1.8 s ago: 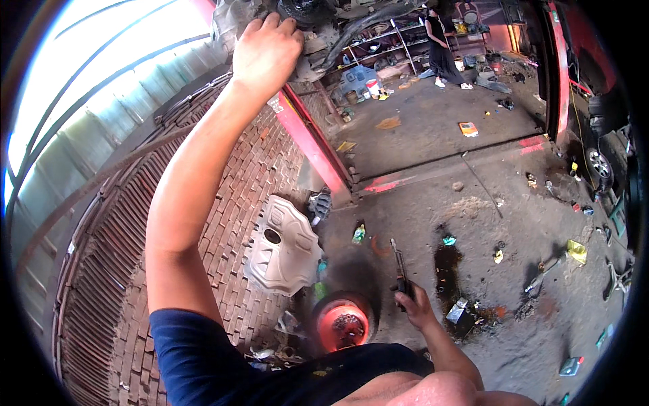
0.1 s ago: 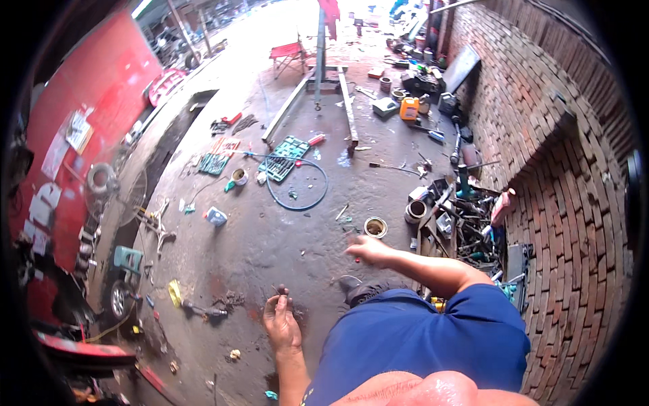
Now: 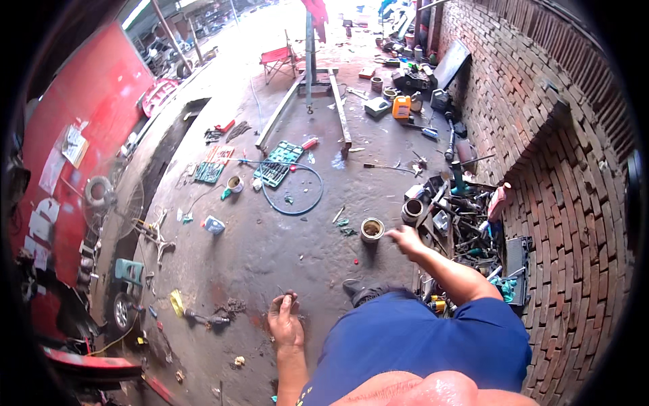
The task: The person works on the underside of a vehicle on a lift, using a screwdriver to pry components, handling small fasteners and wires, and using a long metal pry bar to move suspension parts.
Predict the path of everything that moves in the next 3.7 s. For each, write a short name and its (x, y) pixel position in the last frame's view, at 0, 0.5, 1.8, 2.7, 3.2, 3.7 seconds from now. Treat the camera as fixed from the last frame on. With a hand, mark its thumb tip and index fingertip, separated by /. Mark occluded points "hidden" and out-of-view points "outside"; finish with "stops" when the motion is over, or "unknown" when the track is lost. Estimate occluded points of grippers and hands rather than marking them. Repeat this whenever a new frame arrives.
thin screwdriver: hidden hidden (205, 367) outside hidden hidden
left hand: (285, 301)/(282, 297) (289, 285)/(286, 284) (227, 379)/(230, 372) outside unknown
right hand: (384, 237)/(387, 241) (464, 266)/(475, 265) (215, 372)/(220, 365) outside unknown

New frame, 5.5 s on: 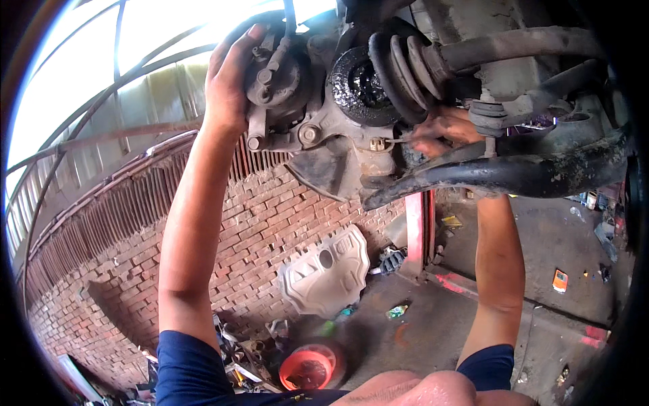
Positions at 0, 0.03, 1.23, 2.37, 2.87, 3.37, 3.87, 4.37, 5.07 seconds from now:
thin screwdriver: (404, 140) (403, 140) (405, 139) (404, 137) (259, 329) (217, 376) (202, 392) hidden hidden
left hand: (252, 37)/(263, 25) (254, 41)/(262, 23) (253, 24)/(275, 15) (241, 30)/(261, 14) unknown
right hand: (412, 149)/(412, 139) (410, 148)/(410, 139) (414, 149)/(415, 135) (413, 144)/(412, 135) (464, 201)/(463, 195) (398, 378)/(405, 375) (321, 390)/(326, 390) (257, 398)/(264, 397) (225, 387)/(231, 385)

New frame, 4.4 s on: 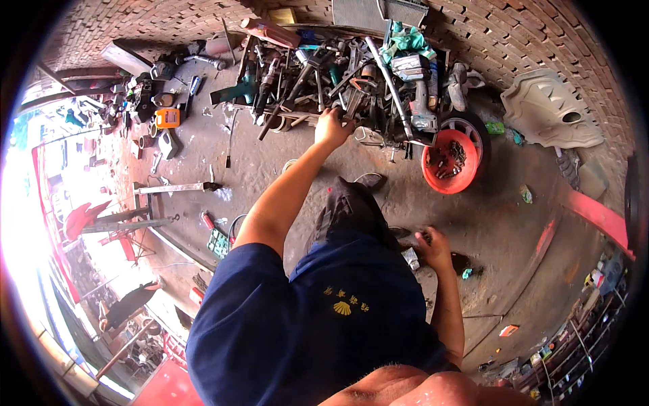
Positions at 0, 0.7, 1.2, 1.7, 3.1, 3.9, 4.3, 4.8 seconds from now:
long metal pry bar: (279, 108) (279, 108) (264, 102) (251, 89) (463, 394) outside (538, 403) (546, 396)
left hand: (348, 122)/(339, 115) (284, 124)/(275, 121) (280, 128)/(275, 133) (283, 120)/(281, 131) (539, 389)/(550, 391) unknown
right hand: (418, 234)/(424, 229) (391, 178)/(398, 171) (392, 169)/(393, 162) (403, 188)/(407, 182) (454, 354)/(446, 342) outside/(519, 393) (532, 402)/(534, 386) (540, 397)/(544, 383)

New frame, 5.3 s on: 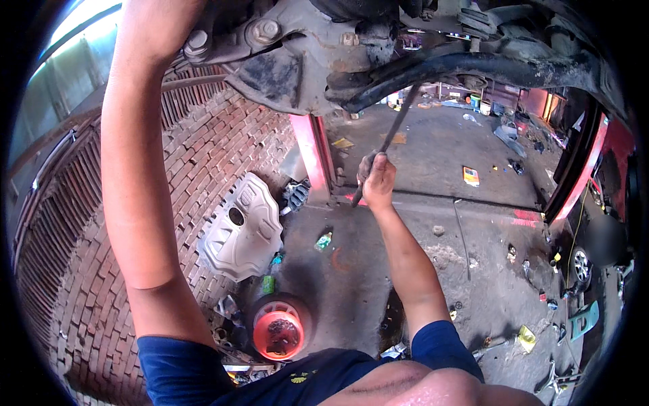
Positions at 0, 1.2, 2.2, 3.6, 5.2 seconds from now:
long metal pry bar: (392, 132) (381, 138) (374, 136) (234, 365) hidden
right hand: (378, 154)/(369, 169) (369, 168)/(360, 185) (364, 168)/(356, 182) (330, 377)/(327, 356) (264, 366)/(252, 364)

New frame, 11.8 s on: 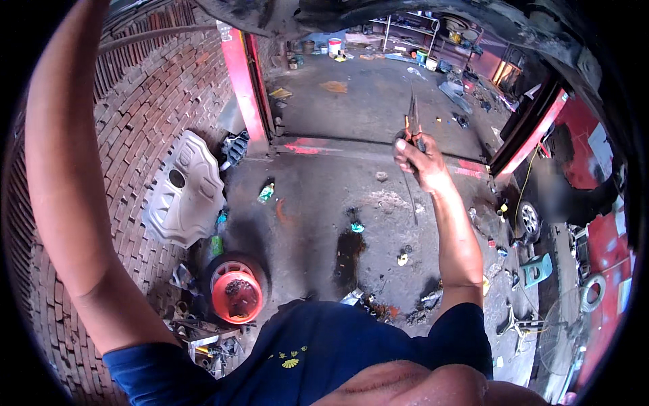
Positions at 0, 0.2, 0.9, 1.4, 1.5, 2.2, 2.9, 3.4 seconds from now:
needle-nose pliers with orange and black handles: (413, 127) (426, 157) (368, 267) (300, 271) (287, 269) (265, 255) (290, 270) (297, 276)
thin metal cotter pin: hidden hidden (345, 216) (270, 236) (258, 237) (230, 243) (244, 248) (253, 257)
right hand: (398, 141)/(404, 150) (410, 176)/(411, 178) (365, 296)/(359, 298) (289, 296)/(306, 291) (278, 295)/(295, 289) (246, 272)/(261, 263) (272, 288)/(292, 272) (282, 294)/(302, 285)

